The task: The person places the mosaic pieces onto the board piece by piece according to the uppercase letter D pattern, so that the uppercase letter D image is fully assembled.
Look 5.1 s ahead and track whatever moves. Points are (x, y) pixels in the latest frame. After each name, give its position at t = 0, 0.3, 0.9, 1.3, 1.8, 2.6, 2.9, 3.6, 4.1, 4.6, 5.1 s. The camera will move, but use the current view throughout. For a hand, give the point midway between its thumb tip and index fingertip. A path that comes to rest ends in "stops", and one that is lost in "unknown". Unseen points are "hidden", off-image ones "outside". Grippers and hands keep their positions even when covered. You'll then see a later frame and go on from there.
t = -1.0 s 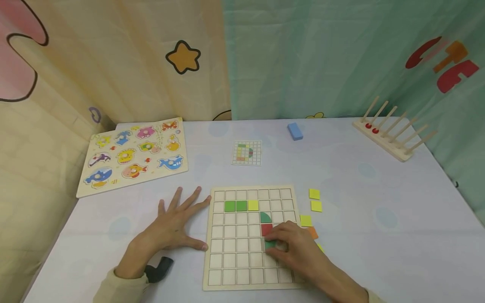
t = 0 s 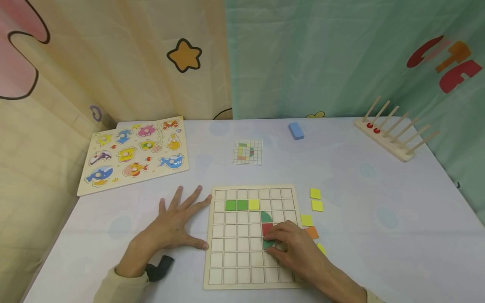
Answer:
yellow quarter-circle tile: (321, 248) (321, 248) (321, 248) (321, 248) (321, 248) (321, 248) (323, 257) (323, 258) (318, 255) (295, 256) (266, 261)
right hand: (264, 248) (266, 247) (276, 245) (290, 244) (306, 232) (320, 248) (321, 259) (321, 262) (316, 259) (292, 260) (265, 264)

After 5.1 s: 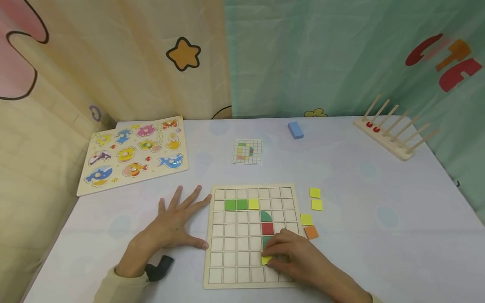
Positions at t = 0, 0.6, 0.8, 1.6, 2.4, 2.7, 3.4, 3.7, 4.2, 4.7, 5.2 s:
yellow quarter-circle tile: (266, 260) (257, 262) stops
orange square tile: (311, 232) (311, 232) (311, 232) (311, 232) (311, 232) (311, 232) (312, 234) (313, 235) (310, 234) (293, 239) (273, 246)
right hand: (264, 264) (255, 265) (253, 264) (252, 264) (280, 248) (300, 240) (312, 238) (314, 239) (310, 239) (292, 245) (271, 251)

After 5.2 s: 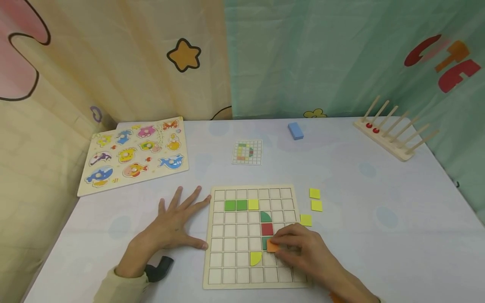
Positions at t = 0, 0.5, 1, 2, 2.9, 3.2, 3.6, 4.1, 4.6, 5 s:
orange square tile: (273, 246) (252, 257) (243, 260) stops
right hand: (271, 251) (248, 262) (240, 265) (241, 264) (281, 266) (303, 270) (322, 281) (336, 295) (337, 301) outside

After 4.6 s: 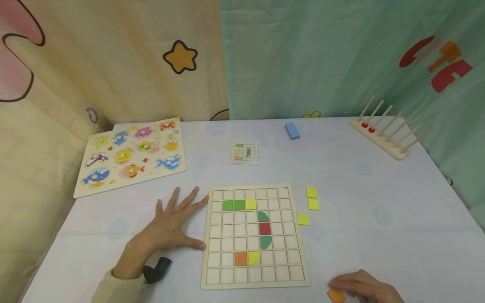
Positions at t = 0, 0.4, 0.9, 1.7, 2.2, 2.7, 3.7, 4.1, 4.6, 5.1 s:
orange square tile: (336, 295) (337, 297) (330, 283) (300, 267) (283, 262) (263, 258) (229, 260) stops
right hand: (334, 299) outside (329, 290) (301, 271) (284, 266) (261, 263) (226, 263) (225, 263) (227, 262) (253, 245)

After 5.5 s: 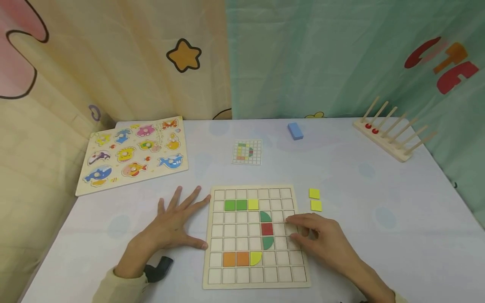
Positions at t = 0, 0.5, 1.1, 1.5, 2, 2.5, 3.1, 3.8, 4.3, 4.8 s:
yellow square tile: (306, 220) (306, 220) (306, 221) (306, 220) (299, 220) (272, 227) (236, 243) (229, 243) stops
right hand: (288, 232) (305, 225) (307, 225) (308, 224) (301, 225) (273, 232) (236, 246) (229, 248) (229, 248) (238, 240)

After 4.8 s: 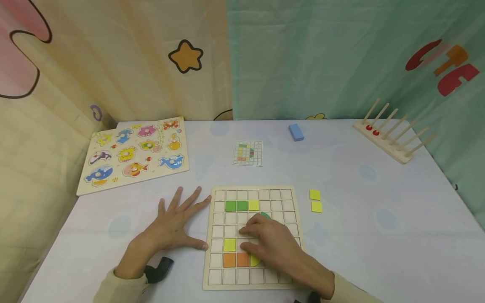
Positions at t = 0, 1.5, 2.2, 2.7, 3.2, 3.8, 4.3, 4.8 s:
yellow square tile: (317, 206) (317, 207) (311, 207) (274, 217) (242, 226) (231, 229) stops
right hand: (238, 241) (319, 210) (314, 212) (275, 220) (244, 230) (231, 232) (230, 233) (264, 218)

